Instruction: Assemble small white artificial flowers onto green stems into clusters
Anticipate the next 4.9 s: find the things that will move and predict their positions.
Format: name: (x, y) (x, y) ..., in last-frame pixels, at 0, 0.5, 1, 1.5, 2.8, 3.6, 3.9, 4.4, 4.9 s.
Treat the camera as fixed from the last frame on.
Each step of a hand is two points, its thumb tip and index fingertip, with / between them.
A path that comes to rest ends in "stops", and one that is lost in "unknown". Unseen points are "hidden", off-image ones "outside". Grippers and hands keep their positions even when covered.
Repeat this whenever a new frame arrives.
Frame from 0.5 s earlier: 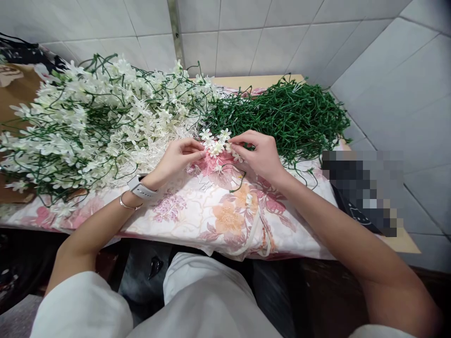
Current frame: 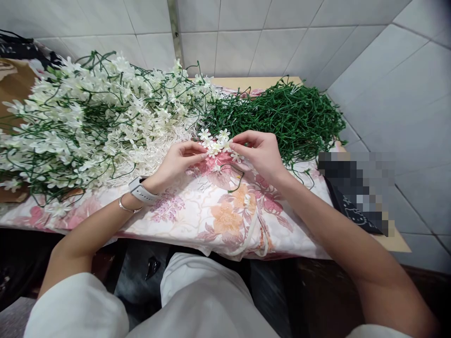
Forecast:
green plastic stem: (239, 183) (238, 182) (238, 182) (239, 183) (236, 184) (235, 185) (239, 181) (227, 169) (223, 169)
small white flower: (216, 147) (217, 153) (219, 158) (218, 161) (218, 165) (216, 166) (215, 164) (215, 167) (217, 169)
left hand: (210, 156)/(207, 153) (216, 161)/(214, 155) (213, 157)/(207, 157) (213, 158)/(212, 156) (216, 166)/(216, 167) (223, 173)/(226, 154) (215, 165)/(210, 178) (217, 169)/(202, 181) (218, 173)/(203, 183)
right hand: (231, 146)/(232, 145) (220, 155)/(227, 156) (222, 155)/(230, 157) (220, 157)/(229, 160) (222, 167)/(221, 162) (220, 169)/(220, 168) (231, 157)/(228, 157) (233, 171)/(230, 174) (225, 171)/(225, 172)

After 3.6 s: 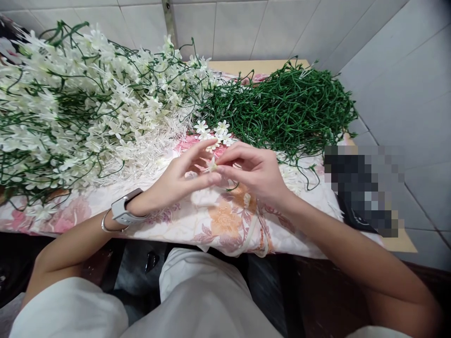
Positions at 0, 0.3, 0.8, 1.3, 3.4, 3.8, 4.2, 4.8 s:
green plastic stem: (234, 187) (238, 182) (225, 168) (220, 167) hidden hidden hidden hidden
small white flower: hidden hidden hidden hidden (214, 144) (214, 144) (214, 144) (218, 155)
left hand: (220, 174)/(224, 151) (211, 163)/(206, 178) (213, 168)/(197, 181) (214, 173)/(199, 183) unknown
right hand: (216, 169)/(217, 167) (229, 156)/(226, 154) (232, 170)/(228, 173) (223, 170)/(222, 171) (232, 147)/(223, 148) (228, 154)/(222, 157) (206, 181)/(206, 185) (222, 160)/(228, 158)

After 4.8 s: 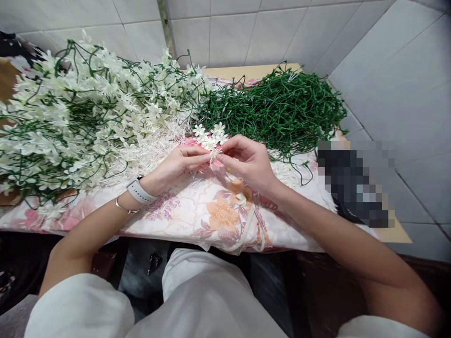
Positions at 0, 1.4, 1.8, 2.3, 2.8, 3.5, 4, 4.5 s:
small white flower: (214, 154) (214, 157) (212, 163) (212, 164) (212, 166) (209, 158) (210, 161) (215, 168)
green plastic stem: hidden hidden hidden hidden hidden (285, 95) (328, 60) (235, 172)
left hand: (212, 158)/(213, 160) (213, 158)/(214, 161) (213, 163)/(212, 165) (206, 173)/(205, 175) (217, 173)/(221, 169) (209, 158)/(204, 173) (211, 160)/(206, 175) (213, 168)/(207, 177)
right hand: (217, 157)/(222, 156) (219, 157)/(219, 164) (217, 163)/(222, 163) (213, 174)/(210, 177) (219, 164)/(221, 168) (279, 97)/(280, 102) (336, 65)/(333, 67) (222, 161)/(219, 164)

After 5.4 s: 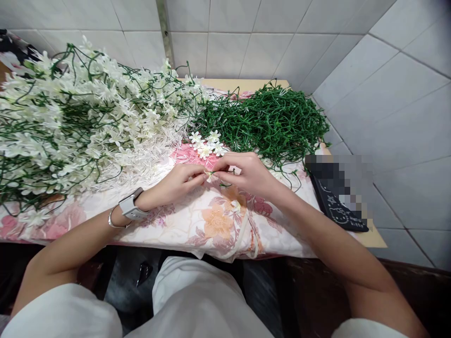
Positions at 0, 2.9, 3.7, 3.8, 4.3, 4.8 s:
green plastic stem: (228, 180) hidden (223, 201) stops
left hand: (207, 176)/(203, 185) (225, 257)/(234, 240) (194, 163)/(194, 164) (201, 162)/(199, 159) (205, 162)/(205, 158) (198, 153)/(196, 151)
right hand: (218, 173)/(215, 176) (223, 158)/(222, 163) (216, 163)/(214, 166) (212, 165)/(211, 165) (212, 161)/(208, 161) (212, 158)/(209, 160)

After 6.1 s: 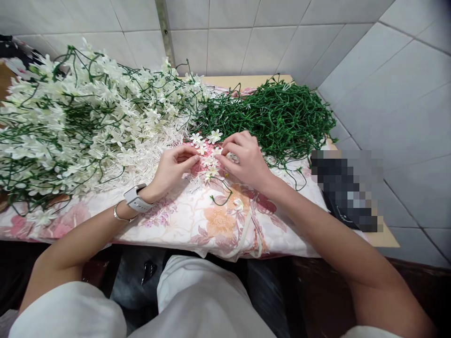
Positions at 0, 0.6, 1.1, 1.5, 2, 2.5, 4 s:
left hand: (202, 158)/(201, 158) (201, 159)/(199, 158) (205, 165)/(203, 163) (203, 166)/(203, 164) (194, 152)/(192, 149) (195, 155)/(195, 152) (205, 170)/(206, 168)
right hand: (221, 153)/(222, 158) (212, 170)/(215, 169) (216, 159)/(220, 160) (214, 159)/(221, 162) (209, 163)/(201, 156) (218, 158)/(214, 157) (210, 170)/(210, 165)

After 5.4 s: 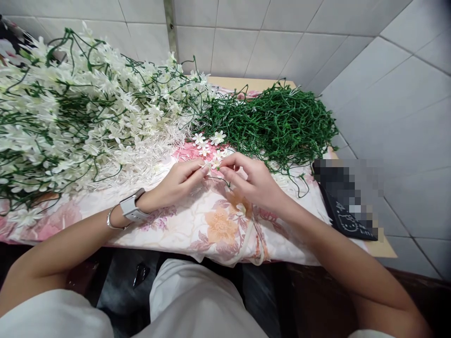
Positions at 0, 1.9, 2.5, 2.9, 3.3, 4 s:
small white flower: hidden (201, 169) (202, 162) (204, 155) (203, 155) (209, 166)
right hand: (222, 169)/(221, 173) (233, 152)/(228, 154) (229, 154)/(226, 158) (213, 172)/(211, 171) (214, 168)/(213, 169) (215, 166)/(214, 167)

